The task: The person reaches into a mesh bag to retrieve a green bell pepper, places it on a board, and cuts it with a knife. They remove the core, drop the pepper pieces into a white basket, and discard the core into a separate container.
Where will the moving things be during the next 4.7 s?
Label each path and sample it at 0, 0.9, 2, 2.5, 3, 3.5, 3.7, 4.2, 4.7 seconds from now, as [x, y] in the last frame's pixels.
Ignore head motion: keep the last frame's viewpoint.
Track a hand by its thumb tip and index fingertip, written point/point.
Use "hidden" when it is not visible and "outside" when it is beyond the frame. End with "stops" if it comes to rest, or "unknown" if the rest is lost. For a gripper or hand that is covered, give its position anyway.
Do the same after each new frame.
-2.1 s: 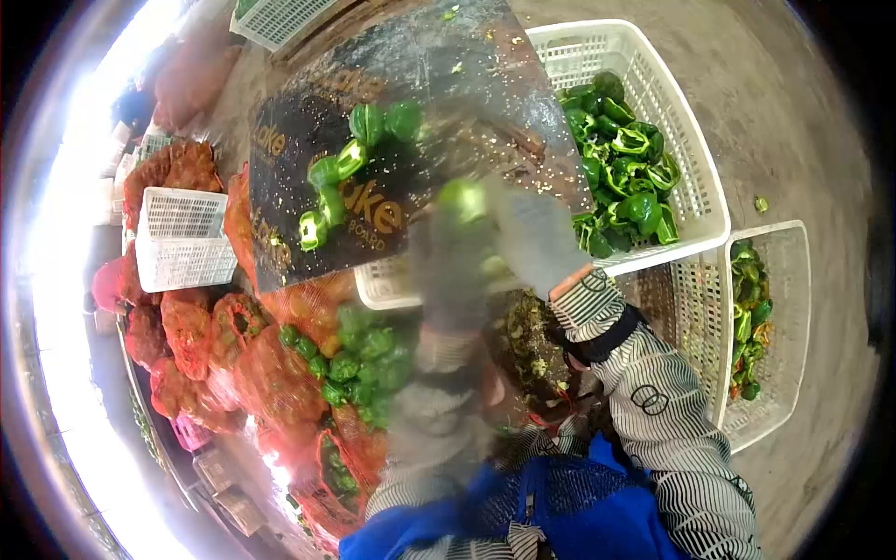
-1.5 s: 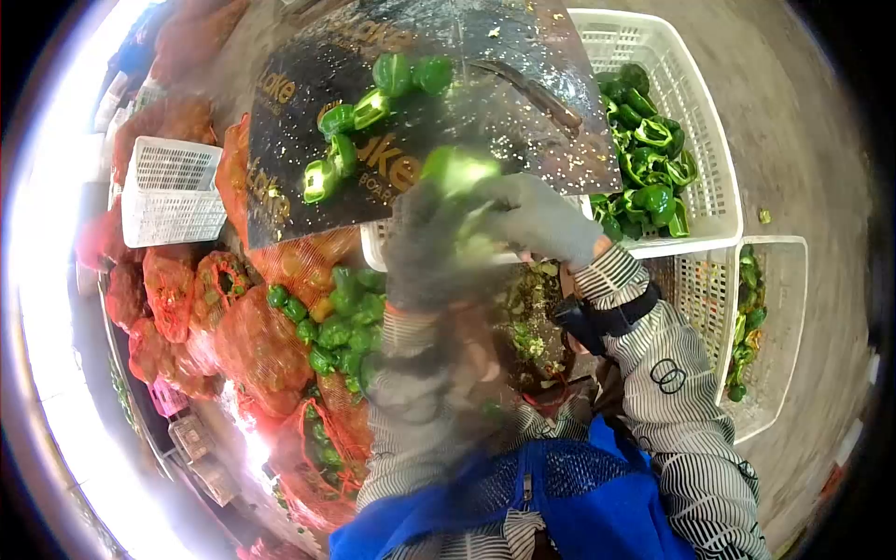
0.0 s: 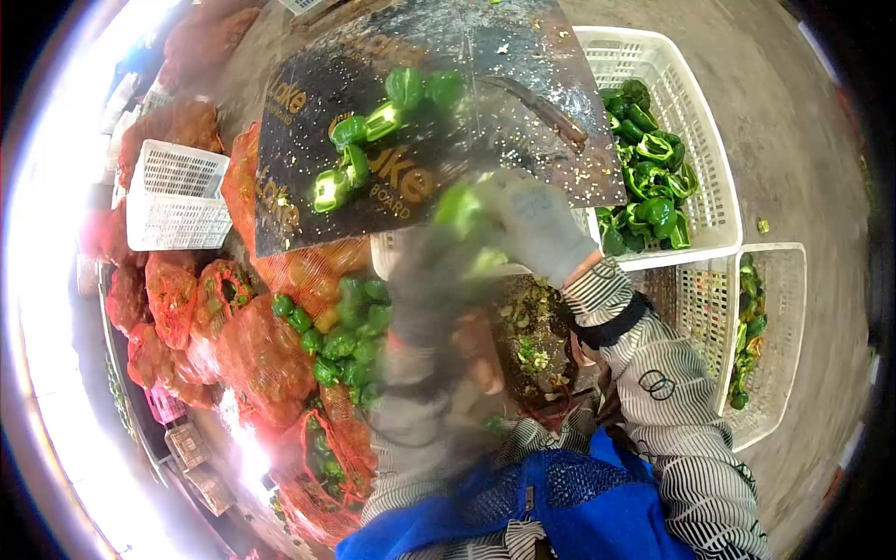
green bell pepper half: [463, 209] [575, 138] hidden hidden hidden hidden hidden hidden hidden
green bell pepper half: [356, 165] [356, 165] [494, 217] [500, 217] hidden hidden hidden hidden hidden
green bell pepper half: [330, 190] [330, 190] [330, 190] [330, 190] [347, 148] [442, 168] [515, 174] [526, 208] [574, 152]
left hand: [450, 264]/[466, 243] [416, 204]/[414, 175] [519, 223]/[509, 193] [499, 232]/[496, 210] [420, 163]/[392, 135] [460, 170]/[456, 166] [534, 174]/[533, 159] [532, 218]/[530, 186] [495, 240]/[496, 212]
right hand: [486, 215]/[484, 193] [599, 135]/[598, 109] [501, 166]/[489, 178] [481, 174]/[473, 171] [680, 99]/[687, 91] [558, 114]/[558, 113] [513, 151]/[498, 148] [512, 214]/[508, 156] [577, 97]/[571, 107]

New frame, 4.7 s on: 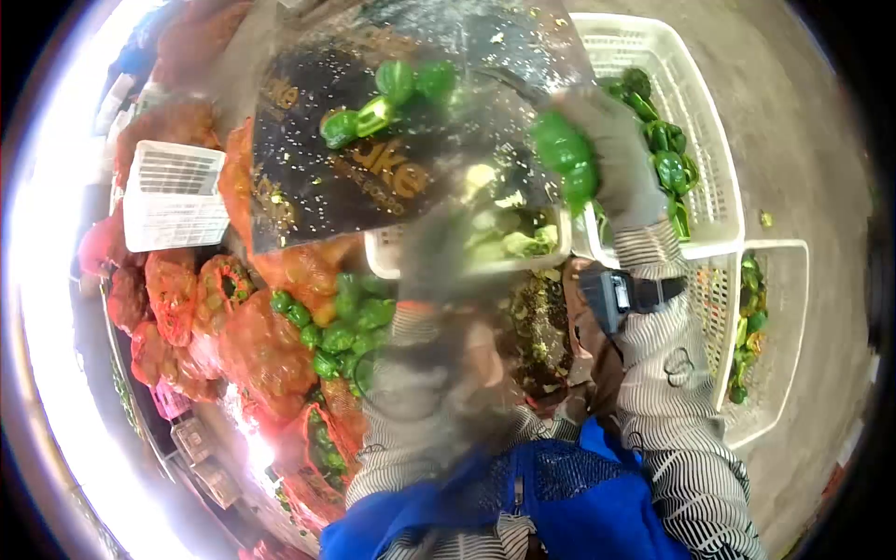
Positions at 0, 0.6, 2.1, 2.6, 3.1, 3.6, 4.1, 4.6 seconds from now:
green bell pepper half: [374, 116] [389, 108] hidden [563, 197] [529, 207] [512, 202] [613, 136] hidden
left hand: [487, 240]/[489, 211] [406, 110]/[376, 108] [593, 248]/[581, 215] [565, 214]/[554, 179] [538, 235]/[533, 206] [513, 220]/[507, 205] [482, 219]/[450, 167] [408, 75]/[389, 40]
right hand: [571, 94]/[565, 103] [648, 113]/[652, 95] [593, 218]/[591, 207] [552, 236]/[549, 172] [511, 201]/[506, 181] [497, 190]/[483, 169] [633, 99]/[611, 89] [655, 102]/[654, 87]

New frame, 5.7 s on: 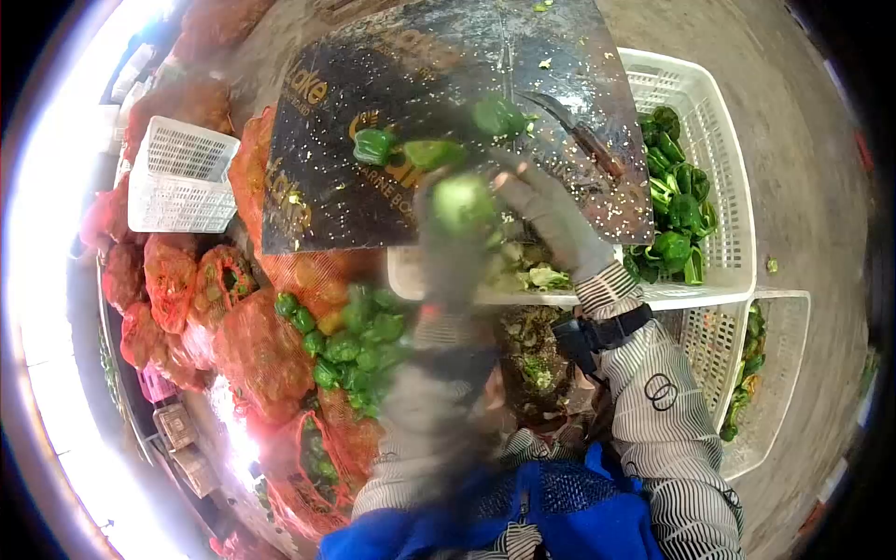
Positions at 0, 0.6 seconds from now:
left hand: [488, 215]/[446, 171] [441, 202]/[457, 166]
right hand: [502, 196]/[494, 156] [482, 219]/[472, 201]

